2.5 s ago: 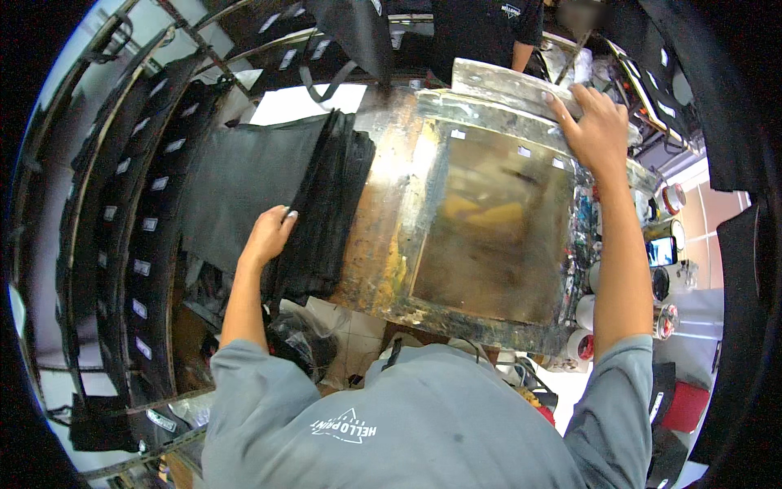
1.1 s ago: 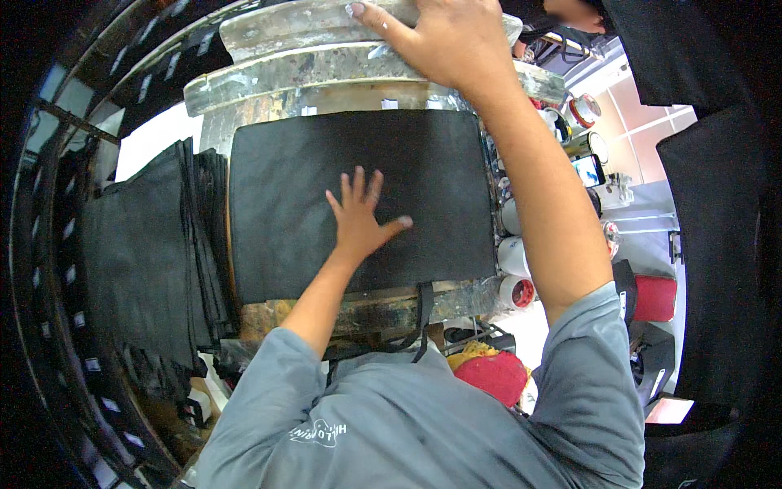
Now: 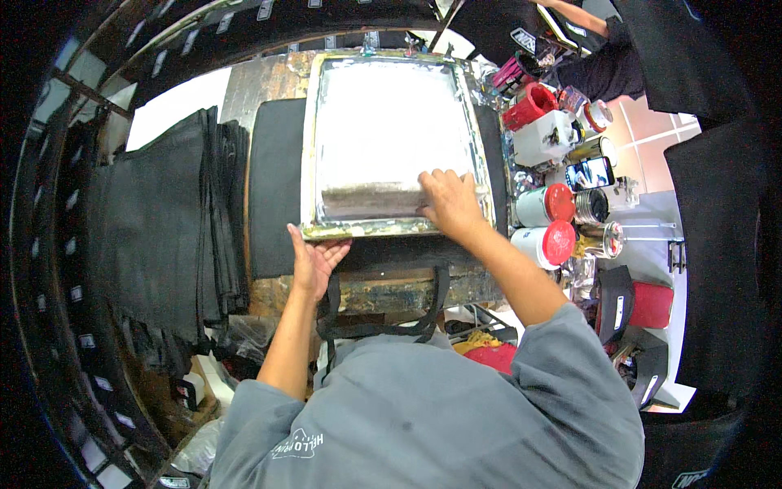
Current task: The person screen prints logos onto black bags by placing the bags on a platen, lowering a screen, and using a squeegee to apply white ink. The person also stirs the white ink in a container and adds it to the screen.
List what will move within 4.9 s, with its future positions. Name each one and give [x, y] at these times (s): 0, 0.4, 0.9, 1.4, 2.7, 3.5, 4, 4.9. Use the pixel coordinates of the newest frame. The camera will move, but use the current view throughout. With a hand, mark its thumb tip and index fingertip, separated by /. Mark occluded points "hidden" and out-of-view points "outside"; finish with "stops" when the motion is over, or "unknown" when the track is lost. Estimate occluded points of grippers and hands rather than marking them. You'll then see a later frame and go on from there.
screen printing frame: [393, 144] [390, 149] [389, 153] [389, 153] [393, 149] [401, 95] [416, 74] [406, 73]
wooden squeegee: [393, 197] [389, 125] [384, 124] [389, 143] [391, 222] [409, 56] [422, 40] [419, 40]
black tote bag: [367, 251] [367, 251] [367, 251] [367, 251] [367, 251] [378, 195] [374, 187] [167, 173]
left hand: [286, 226]/[325, 226] [284, 230]/[324, 232] [370, 130]/[346, 113] [365, 151]/[345, 141] [321, 251]/[304, 230] [278, 223]/[239, 208] [273, 238]/[247, 232] unknown
right hand: [428, 208]/[424, 182] [412, 139]/[410, 118] [415, 132]/[410, 117] [419, 147]/[414, 141] [409, 233]/[410, 209] [423, 64]/[464, 54] [428, 32]/[475, 45] [433, 45]/[472, 42]

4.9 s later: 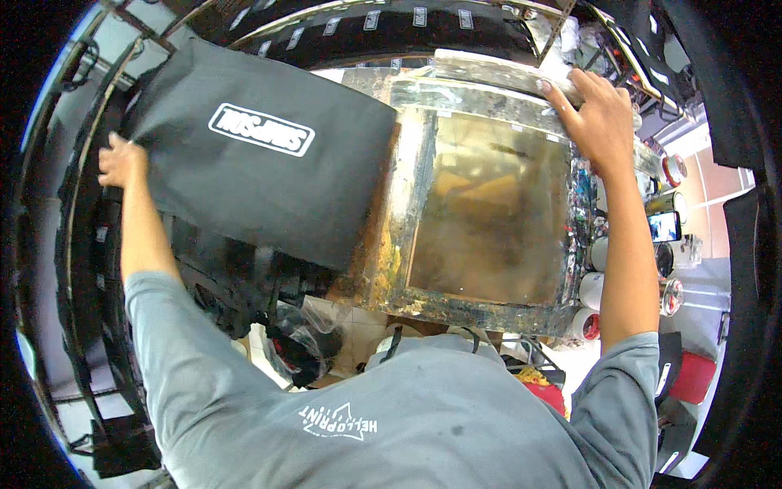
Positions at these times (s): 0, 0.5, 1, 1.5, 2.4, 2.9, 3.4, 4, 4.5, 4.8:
screen printing frame: [507, 104] [494, 103] [492, 110] [485, 161] [482, 169] [483, 156] [511, 127] [493, 89] [499, 104] [499, 108]
wooden squeegee: [519, 76] [502, 71] [507, 79] [485, 185] [477, 146] [485, 197] [531, 102] [511, 61] [512, 79] [511, 85]
black tote bag: [257, 159] [268, 176] [268, 176] [268, 176] [268, 176] [268, 176] [268, 176] [263, 180] [265, 165] [273, 160]
left hand: [116, 153]/[101, 143] [429, 309]/[417, 275] [435, 285]/[418, 260] [374, 219]/[416, 229] [379, 231]/[405, 250] [380, 223]/[414, 236] [358, 194]/[350, 176] [260, 226]/[268, 245] [279, 202]/[286, 221] [293, 201]/[303, 205]
right hand: [533, 83]/[562, 82] [537, 89]/[566, 87] [532, 97]/[565, 97] [508, 199]/[517, 176] [501, 163]/[502, 141] [516, 210]/[519, 188] [531, 103]/[562, 104] [549, 70]/[575, 73] [542, 88]/[569, 93] [538, 92]/[567, 97]

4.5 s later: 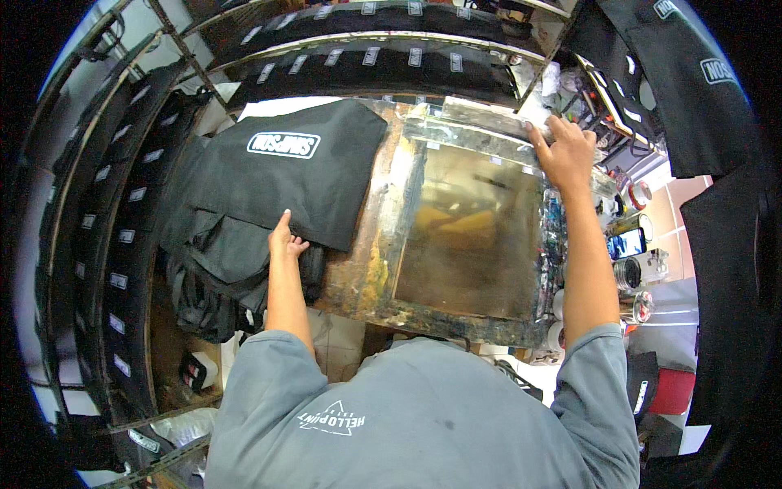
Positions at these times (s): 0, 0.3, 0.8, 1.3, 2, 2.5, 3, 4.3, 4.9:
screen printing frame: [495, 141] [495, 144] [499, 145] [492, 143] [504, 153] [515, 157] [529, 158] [545, 152] [523, 172]
wooden squeegee: [507, 121] [506, 125] [511, 121] [504, 120] [497, 137] [524, 136] [534, 135] [551, 124] [531, 149]
black tote bag: [281, 174] [290, 169] [329, 196] [384, 251] [438, 271] [438, 271] [415, 275] [528, 453] [529, 430]
left hand: [290, 208]/[291, 228] [304, 209]/[310, 215] [340, 245]/[347, 237] [420, 349]/[431, 358] [460, 391]/[455, 402] [517, 180]/[519, 112] [514, 170]/[503, 108] [510, 152]/[494, 88] [508, 186]/[499, 125]
right hand: [530, 128]/[551, 134] [526, 131]/[549, 137] [527, 125]/[551, 133] [526, 127]/[549, 128] [522, 128]/[546, 141] [525, 138]/[541, 131] [501, 314]/[522, 314] outside [600, 405]/[606, 402]

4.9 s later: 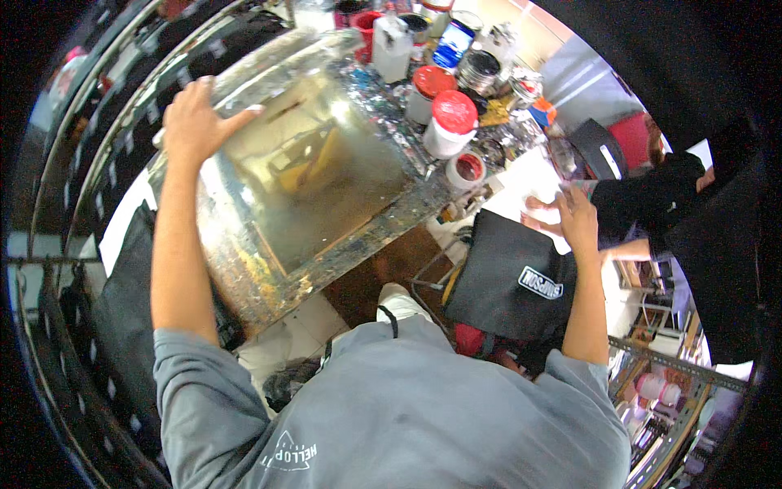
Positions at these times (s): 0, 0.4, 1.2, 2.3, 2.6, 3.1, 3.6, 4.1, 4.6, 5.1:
screen printing frame: [263, 83] [275, 100] [254, 69] [250, 74] [237, 58] [243, 63] [280, 127] [282, 136] stops
wooden squeegee: [250, 61] [240, 78] [196, 55] [210, 47] [195, 36] [199, 36] [270, 118] [299, 168] [264, 102] [259, 94]
black tote bag: [128, 312] [128, 312] [147, 308] [263, 198] [271, 185] [285, 166] [280, 191] stops
left hand: [258, 108]/[210, 75] [272, 118]/[217, 73] [194, 306]/[185, 310] [329, 193]/[308, 169] unknown
right hand: [562, 203]/[567, 195] [253, 82]/[261, 66] [212, 28]/[238, 13] [196, 46]/[235, 25] [185, 29]/[226, 17] [186, 38]/[227, 18] [288, 122]/[282, 95] [320, 166]/[306, 152] [278, 107]/[269, 90] [271, 94]/[263, 86]

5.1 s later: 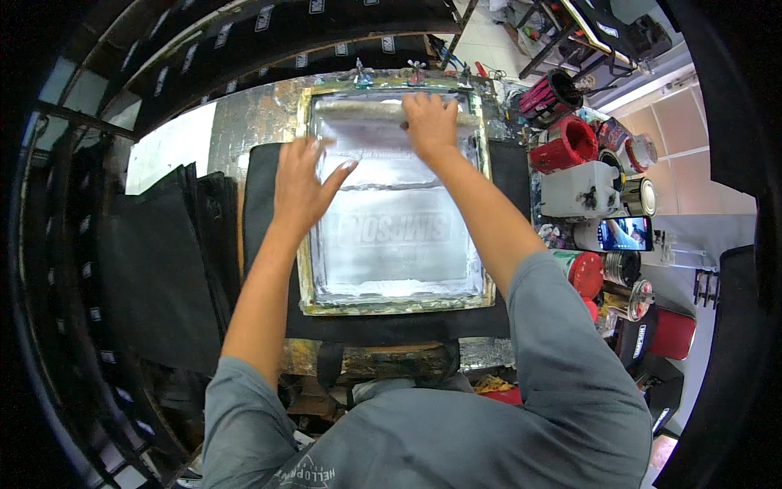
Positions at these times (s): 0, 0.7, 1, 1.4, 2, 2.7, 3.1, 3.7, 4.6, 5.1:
screen printing frame: [395, 199] [395, 199] [395, 199] [395, 199] [395, 199] [393, 192] [408, 159] [443, 113] [423, 101] [432, 98]
wooden squeegee: [395, 114] [394, 163] [394, 200] [397, 262] [393, 278] [384, 253] [399, 156] [456, 99] [425, 90] [426, 95]
black tote bag: [381, 326] [381, 326] [381, 326] [381, 326] [381, 326] [381, 326] [381, 326] [381, 326] [381, 326] [387, 255]
left hand: [350, 169]/[329, 151] [369, 175]/[338, 165] [373, 214]/[340, 201] [374, 274]/[344, 259] [331, 313]/[302, 283] [288, 293]/[248, 260] [394, 250]/[366, 104] [392, 199]/[367, 48] [401, 194]/[366, 38] [403, 209]/[345, 39]
right hand: [409, 123]/[405, 106] [440, 173]/[438, 160] [442, 210]/[442, 197] [447, 267]/[444, 255] [412, 287]/[406, 266] [405, 269]/[429, 231] [400, 182]/[447, 134] [494, 301]/[522, 282] [453, 297]/[498, 259] [454, 302]/[484, 290]

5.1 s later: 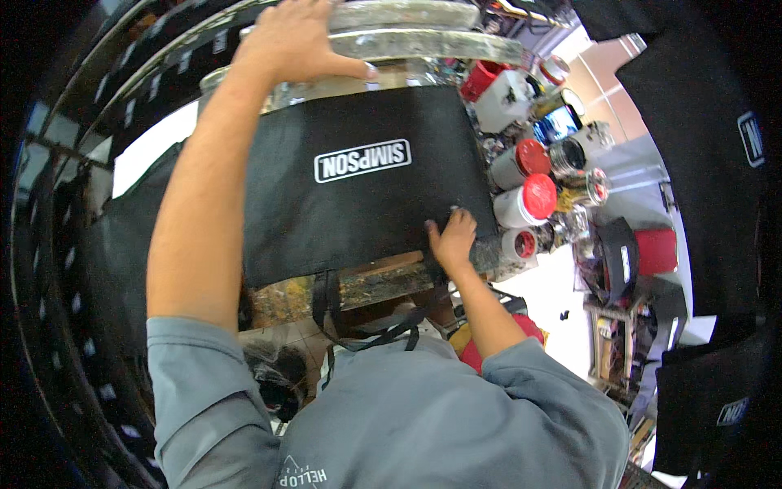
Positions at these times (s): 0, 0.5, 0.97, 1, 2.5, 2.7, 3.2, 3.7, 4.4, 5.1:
screen printing frame: [373, 46] [377, 45] [390, 36] [392, 36] [358, 45] [361, 47] [363, 58] [393, 74] [380, 82] [358, 51]
wooden squeegee: [367, 16] [377, 13] [392, 8] [395, 7] [370, 4] [373, 6] [374, 24] [381, 38] [374, 42] [342, 18]
black tote bag: [360, 186] [355, 186] [421, 230] [429, 234] [510, 357] [529, 360] [571, 345] hidden hidden hidden
left hand: [364, 71]/[322, 1] [350, 66]/outside [346, 59]/outside [346, 57]/outside [317, 46]/outside [321, 49]/outside [355, 81]/[325, 8] [380, 106]/[336, 27] [376, 101]/[341, 4] [218, 250]/[201, 252]
right hand: [429, 219]/[452, 203] [458, 183]/[480, 188] [531, 268]/[521, 257] [540, 283]/[533, 269] [574, 364]/[583, 371] [558, 352]/[572, 354] [492, 255]/[499, 261] [475, 271]/[484, 273] [373, 43]/[396, 30] [374, 9]/[396, 2]

